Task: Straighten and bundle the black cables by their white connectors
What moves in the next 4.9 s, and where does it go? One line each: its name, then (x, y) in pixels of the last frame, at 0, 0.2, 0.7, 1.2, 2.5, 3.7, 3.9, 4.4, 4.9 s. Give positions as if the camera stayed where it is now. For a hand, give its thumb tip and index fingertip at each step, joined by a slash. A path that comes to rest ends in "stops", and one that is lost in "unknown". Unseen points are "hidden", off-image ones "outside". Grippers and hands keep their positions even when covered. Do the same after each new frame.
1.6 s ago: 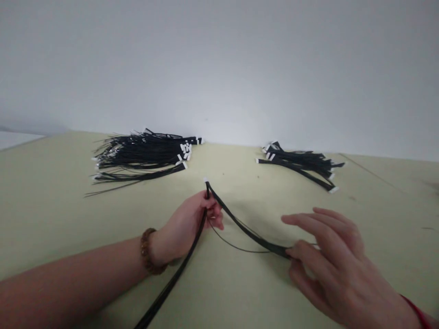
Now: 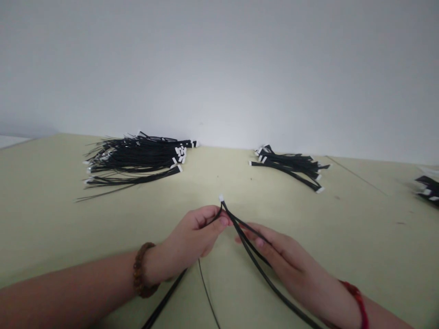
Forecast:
black cable harness with white connectors: (232, 218) (232, 217) (233, 222) (236, 231) (230, 227) (287, 167) (277, 143) (256, 172) (237, 193)
left hand: (233, 218)/(231, 226) (232, 217)/(232, 227) (240, 246)/(228, 239) (242, 248)/(245, 242) (239, 225)/(244, 234) (266, 155)/(261, 155) (241, 142)/(239, 148) (253, 156)/(261, 169) (270, 166)/(271, 169)
right hand: (256, 239)/(240, 233) (256, 236)/(257, 256) (259, 250)/(253, 267) (245, 272)/(229, 274) (271, 223)/(271, 243) (283, 167)/(264, 206) (304, 169)/(273, 192) (266, 198)/(244, 221) (237, 201)/(222, 217)

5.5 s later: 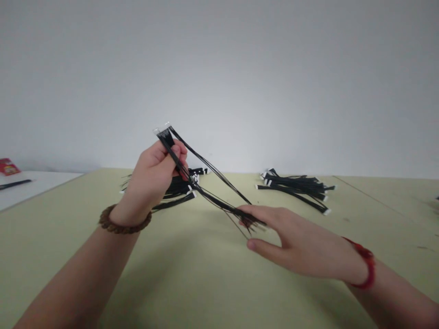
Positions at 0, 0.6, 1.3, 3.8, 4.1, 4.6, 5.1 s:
black cable harness with white connectors: (195, 186) (195, 176) (192, 166) (239, 250) stops
left hand: (185, 147)/(186, 155) (170, 146)/(169, 158) (174, 148)/(172, 155) (245, 206)/(240, 211) (234, 198)/(239, 200) (236, 227)/(229, 235) (233, 244)/(224, 234)
right hand: (250, 248)/(236, 213) (281, 221)/(263, 220) (297, 178)/(284, 177) (232, 220)/(238, 226) (230, 225)/(238, 231) (231, 231)/(240, 234) (229, 233)/(239, 239)

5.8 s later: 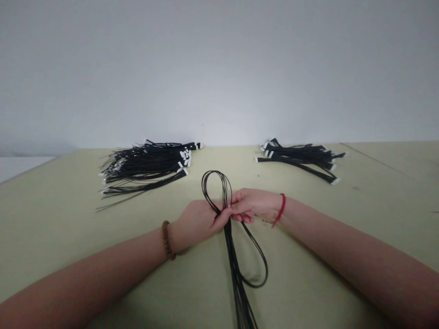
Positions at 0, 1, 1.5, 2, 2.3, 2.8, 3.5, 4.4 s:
black cable harness with white connectors: (229, 233) (209, 223) (207, 223) (208, 222) (214, 224) (210, 225) (231, 213) (234, 237)
left hand: (230, 210)/(224, 216) (215, 194)/(214, 208) (212, 193)/(211, 209) (215, 194)/(214, 208) (222, 202)/(220, 212) (217, 194)/(221, 193) (232, 212)/(226, 214) (228, 203)/(233, 209)
right hand: (224, 213)/(230, 219) (232, 176)/(229, 175) unknown

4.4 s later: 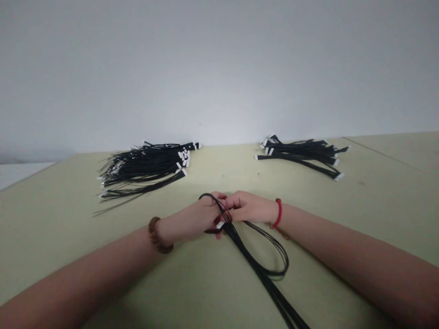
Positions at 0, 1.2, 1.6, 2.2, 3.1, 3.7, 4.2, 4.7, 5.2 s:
black cable harness with white connectors: (235, 238) (226, 234) (222, 223) (221, 221) (218, 219) (216, 219) (217, 218) (220, 220) (216, 217)
left hand: (228, 203)/(234, 209) (228, 207)/(225, 218) (221, 199)/(220, 214) (220, 197)/(218, 212) (217, 196)/(217, 211) (216, 197)/(217, 213) (217, 196)/(218, 211) (219, 200)/(221, 215) (219, 196)/(218, 211)
right hand: (217, 219)/(217, 224) (224, 195)/(229, 196) (236, 238)/(251, 253) (233, 218)/(231, 222) (238, 203)/(242, 209) (235, 204)/(243, 212) (241, 210)/(241, 215) (228, 219)/(232, 230) (250, 182)/(246, 187)

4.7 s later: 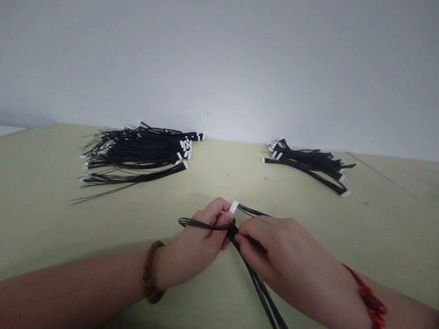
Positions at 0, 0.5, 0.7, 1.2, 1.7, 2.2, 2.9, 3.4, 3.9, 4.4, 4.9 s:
right hand: (243, 236)/(245, 249) (288, 205)/(281, 211) (385, 124)/(329, 143) (256, 220)/(264, 236) (259, 219)/(268, 232) (257, 221)/(266, 233) (250, 241)/(258, 261) (249, 234)/(254, 249) (319, 167)/(301, 185) (262, 219)/(267, 225) (258, 224)/(262, 230)

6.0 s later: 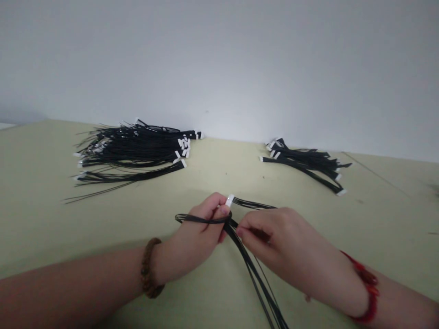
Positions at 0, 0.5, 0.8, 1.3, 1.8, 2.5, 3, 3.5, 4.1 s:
right hand: (243, 230)/(247, 246) (315, 159)/(310, 168) (322, 163)/(313, 176) (255, 214)/(263, 221) (252, 218)/(259, 227) (257, 214)/(258, 215) (242, 230)/(246, 248) (251, 228)/(241, 234) (347, 154)/(315, 171)

